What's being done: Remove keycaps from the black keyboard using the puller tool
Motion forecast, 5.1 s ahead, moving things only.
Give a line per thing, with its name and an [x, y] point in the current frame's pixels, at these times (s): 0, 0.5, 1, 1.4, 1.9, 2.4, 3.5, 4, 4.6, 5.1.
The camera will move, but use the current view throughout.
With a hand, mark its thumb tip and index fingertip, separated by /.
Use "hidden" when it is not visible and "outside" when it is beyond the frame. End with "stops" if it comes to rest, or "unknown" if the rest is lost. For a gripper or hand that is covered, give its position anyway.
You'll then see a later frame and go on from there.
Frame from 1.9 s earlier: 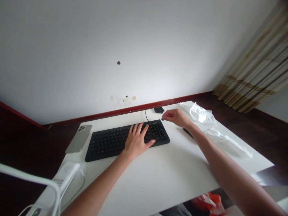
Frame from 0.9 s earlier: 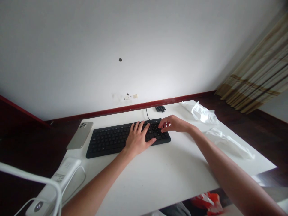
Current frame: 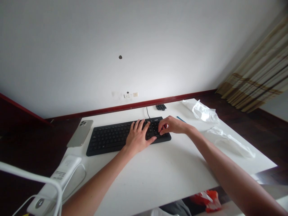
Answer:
black keycap: [159, 133] [159, 133] [160, 131] [160, 132] [161, 124] [160, 131] [160, 132] [160, 131] [161, 131] [160, 119]
left hand: [155, 137]/[150, 122] [155, 137]/[150, 122] [159, 141]/[162, 132] [159, 143]/[162, 134] [159, 142]/[163, 135] [159, 142]/[163, 135] [158, 142]/[160, 133] [158, 142]/[161, 134] stops
right hand: [160, 134]/[160, 134] [160, 134]/[161, 134] [161, 132]/[160, 133] [162, 134]/[161, 133] [162, 124]/[161, 124] [162, 134]/[161, 132] [162, 133]/[161, 132] [161, 133]/[161, 132] [161, 131]/[161, 132] [161, 120]/[165, 123]

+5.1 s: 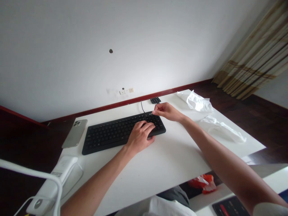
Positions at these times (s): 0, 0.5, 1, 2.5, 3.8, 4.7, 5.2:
black keycap: [152, 113] [149, 114] [150, 119] [153, 126] hidden hidden hidden
left hand: [153, 135]/[157, 127] [153, 135]/[157, 125] [153, 135]/[157, 126] [153, 135]/[150, 121] [153, 136]/[154, 128] stops
right hand: [153, 113]/[158, 116] [149, 113]/[157, 117] [151, 120]/[153, 121] [155, 126]/[154, 128] [155, 128]/[154, 122] [155, 127]/[151, 120] [154, 125]/[161, 117]

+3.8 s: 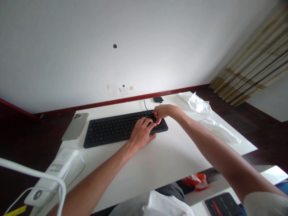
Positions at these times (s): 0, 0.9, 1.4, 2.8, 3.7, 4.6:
black keycap: hidden hidden hidden [162, 107] [163, 113] [174, 127]
left hand: [155, 133]/[157, 126] [156, 133]/[156, 124] [156, 133]/[156, 125] [157, 133]/[160, 126] [160, 136]/[164, 128] [160, 136]/[165, 128]
right hand: [158, 125]/[156, 120] [158, 125]/[154, 118] [157, 123]/[164, 115] [163, 107]/[162, 106] [165, 114]/[162, 113] [175, 128]/[174, 126]

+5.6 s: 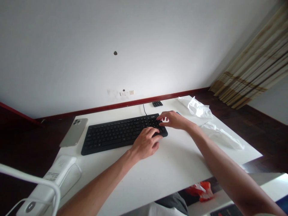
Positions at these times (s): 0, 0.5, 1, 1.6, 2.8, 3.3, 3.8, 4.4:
left hand: [157, 142]/[163, 138] [155, 138]/[157, 127] [156, 138]/[157, 127] [156, 138]/[158, 127] [155, 138]/[157, 127] [156, 138]/[157, 128] [157, 138]/[161, 130] [157, 139]/[163, 131]
right hand: [160, 124]/[157, 121] [162, 122]/[160, 123] [161, 123]/[161, 123] [160, 126]/[160, 128] [160, 127]/[161, 126] [160, 128]/[163, 126] [161, 109]/[160, 108] [158, 107]/[155, 105]

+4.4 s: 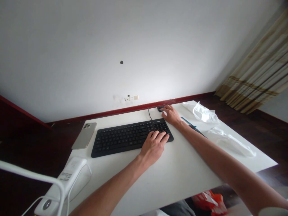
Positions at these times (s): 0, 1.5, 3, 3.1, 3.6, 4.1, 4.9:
black keycap: [162, 110] [158, 130] [157, 131] [157, 131] hidden hidden hidden
left hand: [164, 143]/[169, 136] [167, 149]/[171, 151] [166, 149]/[171, 150] [166, 149]/[171, 151] [167, 149]/[172, 150] [166, 149]/[172, 150] [163, 144]/[167, 133]
right hand: [163, 112]/[160, 110] [159, 131]/[158, 130] [158, 131]/[158, 132] [159, 130]/[158, 132] [158, 133]/[155, 122] [158, 131]/[155, 121] [167, 113]/[167, 108]

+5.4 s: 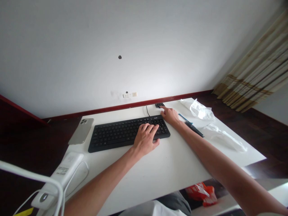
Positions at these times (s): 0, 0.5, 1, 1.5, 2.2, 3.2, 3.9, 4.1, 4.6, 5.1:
black keycap: [160, 107] [162, 113] [160, 113] [159, 121] [158, 126] [158, 126] hidden hidden hidden hidden
right hand: [163, 111]/[161, 107] [162, 113]/[162, 113] [162, 114]/[159, 113] [161, 122]/[158, 121] [159, 126]/[157, 126] [163, 125]/[160, 129] [158, 114]/[158, 116] [162, 108]/[163, 110] [163, 106]/[163, 109] [165, 109]/[163, 105]

